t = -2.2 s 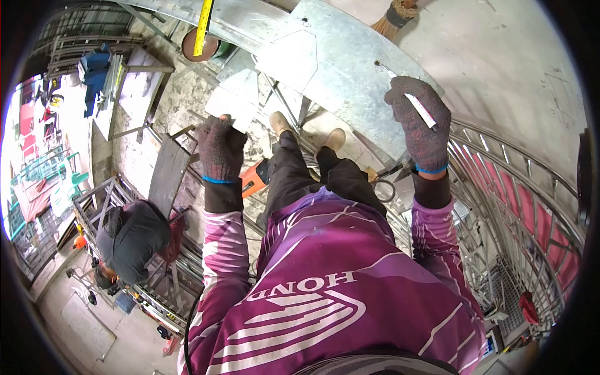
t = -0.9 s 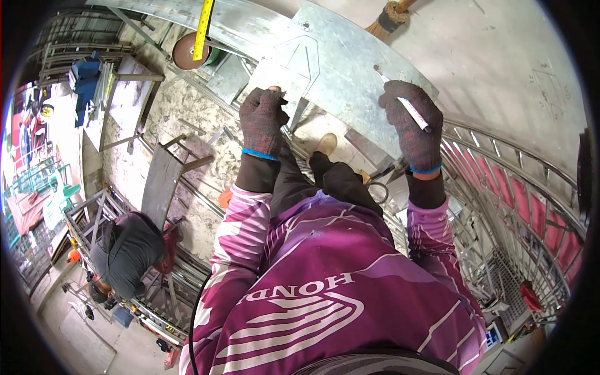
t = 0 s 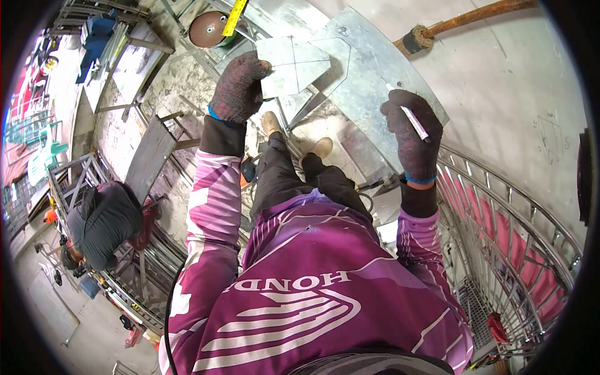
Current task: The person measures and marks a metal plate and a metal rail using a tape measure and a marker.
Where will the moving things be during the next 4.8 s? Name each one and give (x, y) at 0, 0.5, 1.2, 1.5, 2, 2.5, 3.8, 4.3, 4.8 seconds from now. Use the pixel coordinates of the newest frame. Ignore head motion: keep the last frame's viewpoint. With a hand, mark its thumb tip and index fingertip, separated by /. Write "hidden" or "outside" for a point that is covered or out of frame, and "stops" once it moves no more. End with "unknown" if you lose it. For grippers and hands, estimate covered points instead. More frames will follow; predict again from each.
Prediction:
small pointed metal template plate: (292, 65) (300, 69) (299, 67) (300, 66) (308, 62) (306, 66) (319, 63) (334, 99) (360, 108)
white marker pen: (408, 113) (408, 115) (408, 116) (408, 116) (411, 117) (409, 116) (411, 118) (419, 117) (401, 100)
left hand: (267, 83)/(270, 63) (270, 88)/(273, 67) (274, 87)/(273, 63) (276, 77)/(276, 56) (289, 76)/(288, 84) (293, 81)/(295, 90) (309, 76)/(310, 88) (321, 118)/(318, 128) (354, 118)/(351, 133)
right hand: (392, 114)/(392, 102) (391, 116)/(391, 104) (392, 115)/(392, 102) (394, 115)/(393, 102) (395, 115)/(395, 103) (396, 114)/(395, 103) (397, 113)/(396, 103) (404, 113)/(406, 102) (391, 109)/(393, 85)

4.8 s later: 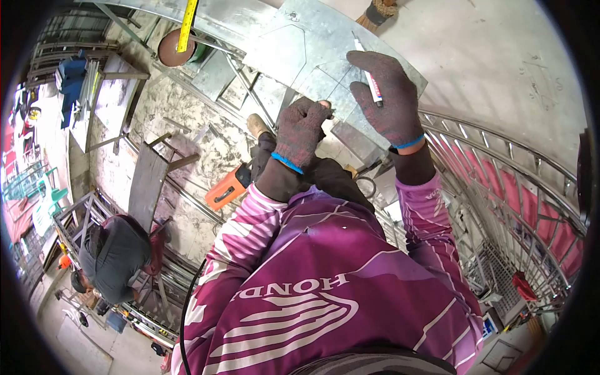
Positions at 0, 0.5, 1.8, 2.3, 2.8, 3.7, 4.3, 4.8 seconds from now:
white marker pen: (368, 73) (368, 70) (361, 69) (376, 64) (370, 64) (360, 63) (375, 65) (387, 62)
left hand: (325, 103)/(327, 120) (327, 110)/(319, 122) (332, 121)/(294, 91) (337, 126)/(295, 89) (340, 123)/(297, 87) (337, 123)/(291, 86) (335, 122)/(290, 84) (329, 118)/(281, 82)
right hand: (360, 84)/(355, 59) (361, 80)/(354, 55) (356, 74)/(345, 56) (372, 73)/(363, 49) (364, 75)/(356, 51) (351, 71)/(342, 50) (365, 74)/(357, 52) (371, 70)/(370, 48)

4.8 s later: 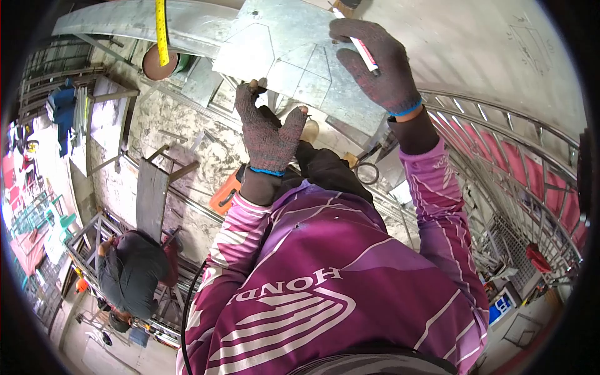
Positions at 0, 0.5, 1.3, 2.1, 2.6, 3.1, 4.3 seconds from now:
white marker pen: (357, 43) (328, 58) (325, 59) (325, 51) (319, 60) (325, 65) (343, 35)
left hand: (307, 110)/(253, 83) (284, 100)/(289, 109) (289, 97)/(289, 109) (294, 95)/(293, 106) (284, 99)/(288, 109) (297, 100)/(299, 114) (296, 103)/(295, 116)
right hand: (342, 55)/(335, 31) (328, 69)/(310, 49) (323, 70)/(308, 55) (329, 66)/(308, 44) (321, 71)/(302, 55) (324, 73)/(306, 58) (328, 56)/(316, 32)

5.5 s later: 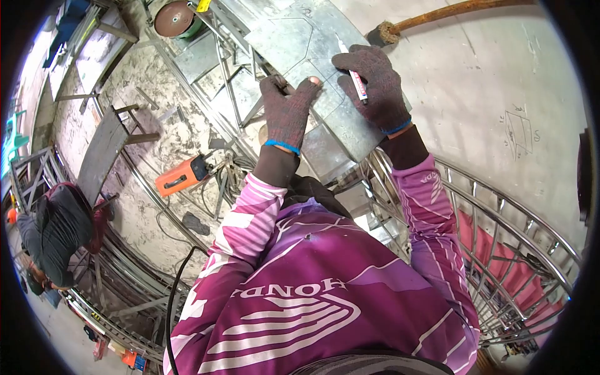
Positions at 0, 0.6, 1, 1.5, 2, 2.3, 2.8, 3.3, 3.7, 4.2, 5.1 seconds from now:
white marker pen: (352, 71) (350, 71) (358, 66) (333, 31) (292, 42) (287, 44) (289, 44) (319, 32) (373, 55) (366, 64) (359, 65)
left hand: (312, 82)/(290, 84) (323, 75)/(293, 70) (322, 79)/(285, 72) (319, 84)/(286, 76) (319, 84)/(287, 79) (319, 84)/(285, 81) (319, 83)/(285, 80) (324, 81)/(279, 73) (326, 81)/(281, 71) (314, 77)/(297, 67) (323, 80)/(297, 67)
right hand: (345, 80)/(338, 63) (343, 78)/(336, 63) (349, 71)/(344, 58) (329, 28)/(327, 31) (290, 56)/(279, 50) (278, 51)/(282, 54) (279, 51)/(289, 58) (317, 33)/(317, 34) (357, 57)/(354, 48) (349, 63)/(348, 49) (343, 65)/(342, 50)

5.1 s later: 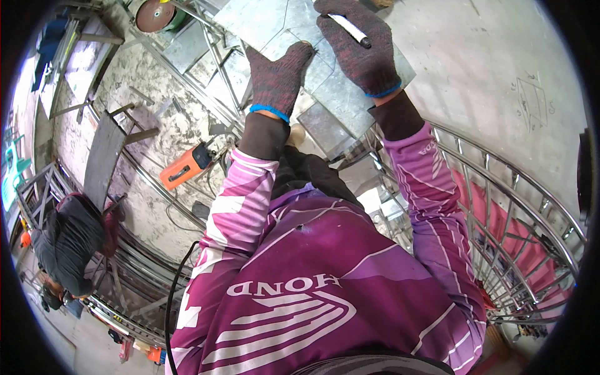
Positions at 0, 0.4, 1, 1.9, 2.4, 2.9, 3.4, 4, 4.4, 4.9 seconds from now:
white marker pen: (344, 23) (342, 25) (316, 39) (317, 44) (320, 46) (320, 49) (318, 46) (320, 46) (319, 45) (316, 43)
left hand: (307, 47)/(278, 37) (309, 47)/(264, 40) (295, 63)/(274, 57) (288, 78)/(280, 83) (281, 72)/(274, 76) (280, 73)/(272, 77) (286, 74)/(271, 76) (286, 72)/(267, 55) (300, 87)/(265, 57) (280, 64)/(275, 74)
right hand: (325, 25)/(321, 8) (324, 23)/(319, 10) (314, 43)/(297, 29) (316, 48)/(297, 31) (320, 52)/(301, 35) (321, 51)/(301, 38) (319, 49)/(300, 35) (321, 50)/(300, 34) (321, 51)/(299, 34) (316, 50)/(297, 34)

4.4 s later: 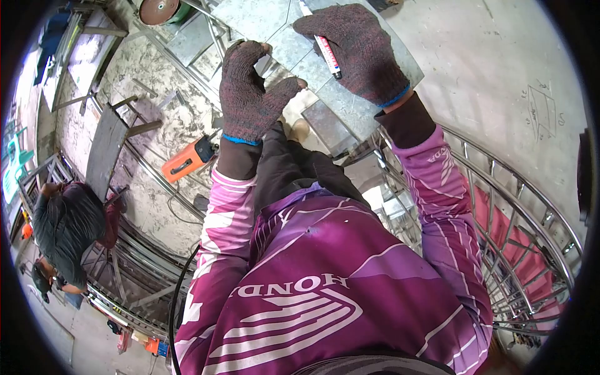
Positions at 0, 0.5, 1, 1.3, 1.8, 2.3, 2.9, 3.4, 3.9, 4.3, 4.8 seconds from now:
white marker pen: (322, 40) (318, 38) (317, 35) outside outside (266, 1) outside outside outside outside outside
left hand: (302, 83)/(266, 52) (281, 59)/(276, 70) (302, 51)/(287, 73) (297, 51)/(283, 73) (300, 50)/(284, 74) (303, 49)/(285, 74) (302, 49)/(287, 71) (302, 48)/(284, 72) stops
right hand: (324, 46)/(301, 28) (319, 45)/(299, 28) (313, 45)/(296, 28) (310, 12)/outside (269, 21)/(251, 7) (270, 16)/(251, 10) (270, 21)/(256, 13) outside outside outside outside

